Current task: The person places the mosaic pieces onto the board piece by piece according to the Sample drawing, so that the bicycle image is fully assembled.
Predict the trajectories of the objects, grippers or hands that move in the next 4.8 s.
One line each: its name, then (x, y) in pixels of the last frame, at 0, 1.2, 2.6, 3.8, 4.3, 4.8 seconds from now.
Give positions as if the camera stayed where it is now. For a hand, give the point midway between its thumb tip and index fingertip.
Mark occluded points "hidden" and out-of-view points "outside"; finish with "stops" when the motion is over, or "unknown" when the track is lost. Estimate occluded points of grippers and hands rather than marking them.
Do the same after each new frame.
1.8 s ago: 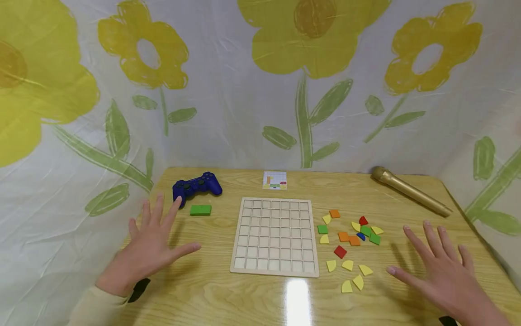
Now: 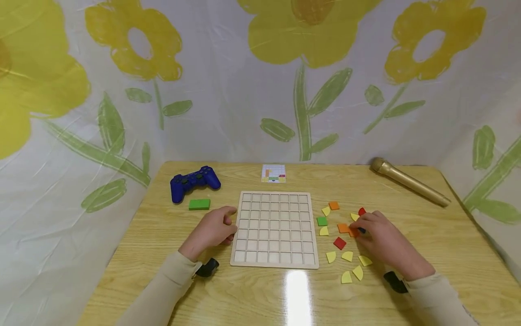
orange square tile: (354, 233) (346, 231) (258, 211) (254, 214) stops
right hand: (344, 231) (336, 230) (250, 211) (248, 213) (248, 213) (281, 213)

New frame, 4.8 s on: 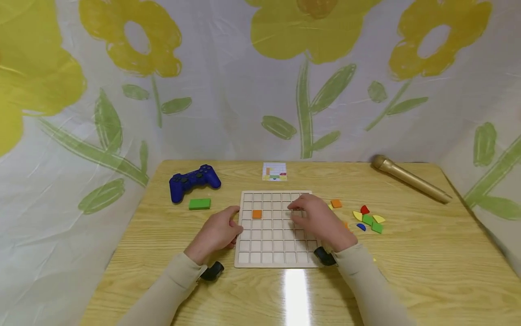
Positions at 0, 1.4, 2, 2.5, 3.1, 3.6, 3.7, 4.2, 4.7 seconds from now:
orange square tile: (345, 225) (342, 226) (342, 227) (342, 227) (337, 226) (286, 220) (277, 219) (257, 221) (255, 223)
right hand: (283, 212) (331, 226) (330, 227) (330, 228) (325, 225) (277, 219) (268, 219) (249, 220) (248, 223)

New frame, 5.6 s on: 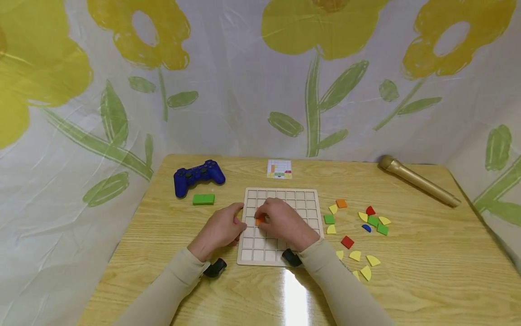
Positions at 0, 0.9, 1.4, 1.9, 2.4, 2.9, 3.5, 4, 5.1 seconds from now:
orange square tile: (341, 203) (341, 203) (342, 203) (341, 204) (341, 205) (340, 205) (313, 213) (268, 224) (259, 231)
right hand: (252, 221) (323, 203) (331, 202) (330, 203) (331, 204) (330, 204) (303, 212) (259, 224) (251, 231)

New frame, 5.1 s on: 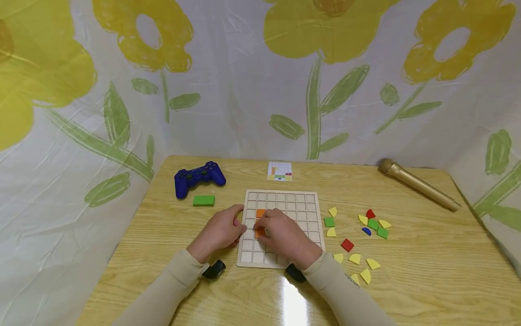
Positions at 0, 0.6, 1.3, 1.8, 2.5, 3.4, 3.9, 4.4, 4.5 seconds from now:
yellow quarter-circle tile: (333, 211) (333, 211) (333, 211) (332, 211) (331, 210) (333, 210) (332, 210) (320, 209) (314, 210)
right hand: (251, 232) (251, 232) (271, 220) (318, 206) (321, 209) (324, 209) (322, 211) (310, 210) (305, 210)

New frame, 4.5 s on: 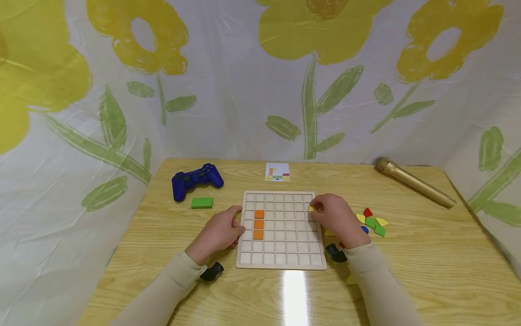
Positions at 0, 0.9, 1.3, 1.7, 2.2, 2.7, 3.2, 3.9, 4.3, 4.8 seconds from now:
yellow quarter-circle tile: (312, 209) (269, 213) stops
right hand: (303, 210) (262, 213) (261, 214) (261, 213) (261, 214) (263, 212) (298, 220) (322, 231) stops

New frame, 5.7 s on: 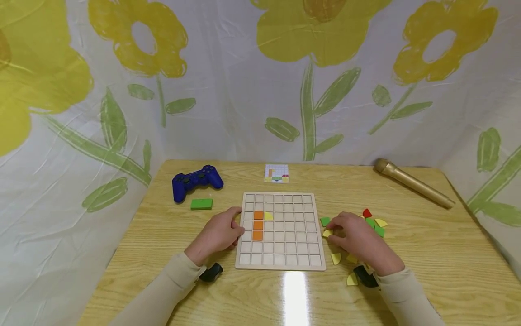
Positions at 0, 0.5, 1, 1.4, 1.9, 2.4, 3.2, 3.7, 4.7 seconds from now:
yellow quarter-circle tile: (327, 234) (289, 236) (250, 244) (245, 245) stops
right hand: (319, 234) (283, 235) (246, 243) (241, 244) (242, 245) (242, 245) (250, 242) (304, 247) (357, 263)

